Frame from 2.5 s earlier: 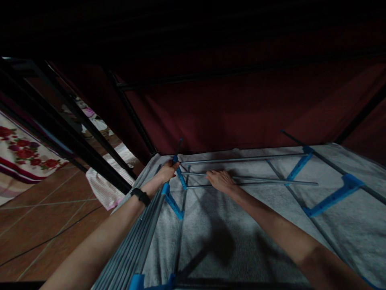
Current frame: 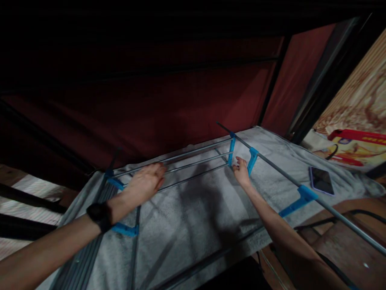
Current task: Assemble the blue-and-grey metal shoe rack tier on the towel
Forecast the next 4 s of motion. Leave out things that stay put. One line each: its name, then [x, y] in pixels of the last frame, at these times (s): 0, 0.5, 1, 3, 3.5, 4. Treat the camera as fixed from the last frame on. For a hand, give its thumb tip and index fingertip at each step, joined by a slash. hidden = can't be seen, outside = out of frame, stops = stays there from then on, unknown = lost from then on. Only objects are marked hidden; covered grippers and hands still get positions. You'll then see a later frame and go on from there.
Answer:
blue-and-grey shoe rack frame: [196, 201] [203, 192] [205, 188] [203, 191] stops
left hand: [164, 179]/[168, 172] [229, 158]/[229, 154] [231, 151]/[230, 150] [231, 148]/[229, 152] stops
right hand: [235, 167]/[234, 158] [239, 152]/[237, 144] [233, 143]/[229, 145] stops

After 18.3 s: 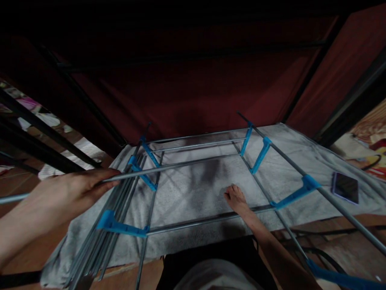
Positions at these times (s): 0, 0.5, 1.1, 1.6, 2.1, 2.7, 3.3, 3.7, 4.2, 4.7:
grey metal rod: hidden [182, 163] [202, 179] [202, 179] [199, 163] [193, 158] [194, 160] [195, 160] [195, 160] [195, 165]
right hand: [226, 194]/[227, 194] [227, 194]/[227, 192] [227, 195]/[227, 194] [227, 194]/[227, 194] [226, 192]/[227, 193] [225, 192]/[226, 190] [225, 191]/[226, 186] stops

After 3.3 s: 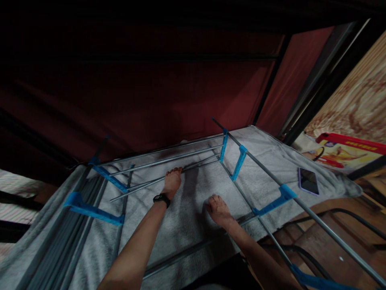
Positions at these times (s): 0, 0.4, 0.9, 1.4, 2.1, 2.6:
grey metal rod: [171, 176] [171, 177] [171, 177] [172, 183] [181, 192] [185, 192]
left hand: [176, 175]/[182, 170] [178, 175]/[183, 170] [178, 175]/[183, 170] [180, 182]/[184, 177] [183, 194]/[189, 189] [187, 196]/[192, 188]

